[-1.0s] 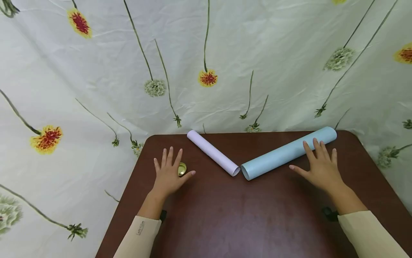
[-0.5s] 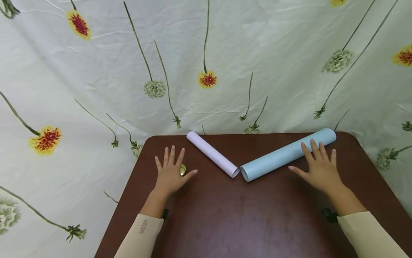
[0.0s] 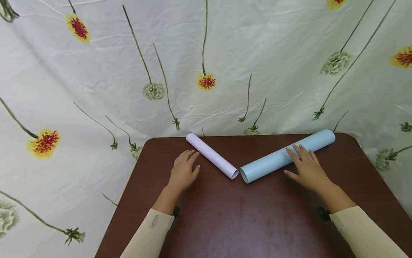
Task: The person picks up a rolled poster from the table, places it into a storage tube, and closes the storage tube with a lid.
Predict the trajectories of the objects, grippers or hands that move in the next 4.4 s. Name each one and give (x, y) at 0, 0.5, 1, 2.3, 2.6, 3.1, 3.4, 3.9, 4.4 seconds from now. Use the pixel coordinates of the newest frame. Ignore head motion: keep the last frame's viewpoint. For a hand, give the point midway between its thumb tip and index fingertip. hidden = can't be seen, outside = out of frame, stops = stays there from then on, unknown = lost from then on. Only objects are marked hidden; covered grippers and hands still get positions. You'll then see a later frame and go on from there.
light blue storage tube: (288, 156) (288, 156) (288, 156) (301, 164) (304, 164) (305, 164) (305, 165) (303, 166) (302, 167)
left hand: (191, 159) (207, 162) (210, 160) (210, 159) (211, 157) (214, 158) (216, 159) (215, 160) (216, 163)
right hand: (278, 160) (270, 163) (267, 160) (270, 166) (271, 163) (273, 161) (272, 162) (270, 164) (269, 164)

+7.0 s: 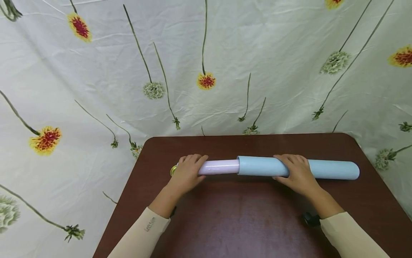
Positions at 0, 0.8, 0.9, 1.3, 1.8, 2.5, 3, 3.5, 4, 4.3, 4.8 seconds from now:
left hand: (198, 166) (187, 166) (187, 166) (188, 165) (190, 164) (190, 163) (189, 162) (190, 159) (192, 159) (193, 160) (196, 161)

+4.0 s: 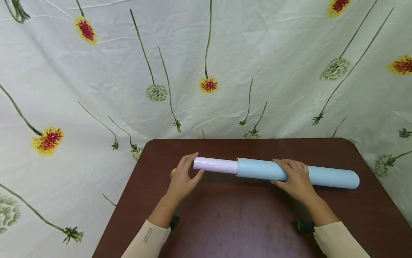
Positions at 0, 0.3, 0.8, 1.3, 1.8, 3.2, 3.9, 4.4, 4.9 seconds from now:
rolled lavender poster: (224, 166) (224, 166) (224, 167) (224, 169) (224, 170) (224, 173) (225, 175) (226, 176) hidden
light blue storage tube: (298, 173) (297, 174) (297, 174) (296, 174) (295, 174) (291, 176) (289, 176) stops
left hand: (193, 162) (194, 162) (198, 164) (201, 166) (203, 167) (209, 173) (211, 175) (214, 177) (216, 179)

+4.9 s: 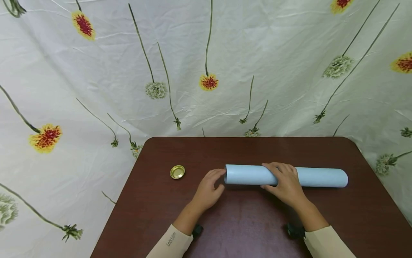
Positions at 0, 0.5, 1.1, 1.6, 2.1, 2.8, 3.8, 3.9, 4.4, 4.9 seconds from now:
round gold lid: (177, 172) (177, 172) (177, 172) (177, 172) (177, 172) (181, 175) (198, 171) (202, 171) (211, 171) (217, 174)
left hand: (216, 177) (217, 177) (201, 170) (184, 167) (179, 172) (177, 174) (195, 169) (198, 169) (206, 169) (211, 170)

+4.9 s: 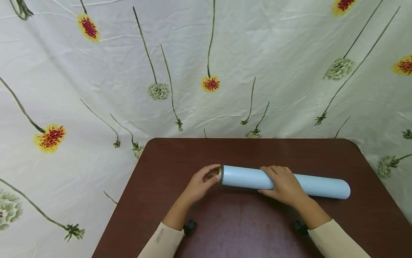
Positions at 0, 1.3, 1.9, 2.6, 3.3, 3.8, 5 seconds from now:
light blue storage tube: (286, 182) (276, 185) (275, 185) (270, 182) (256, 177) (248, 176) (246, 177)
round gold lid: (219, 174) hidden hidden (207, 174) hidden hidden hidden
left hand: (212, 171) (216, 171) (213, 172) (209, 168) (194, 165) (188, 165) (185, 167)
right hand: (251, 179) (242, 183) (240, 184) (240, 180) (265, 178) (282, 175) (287, 175)

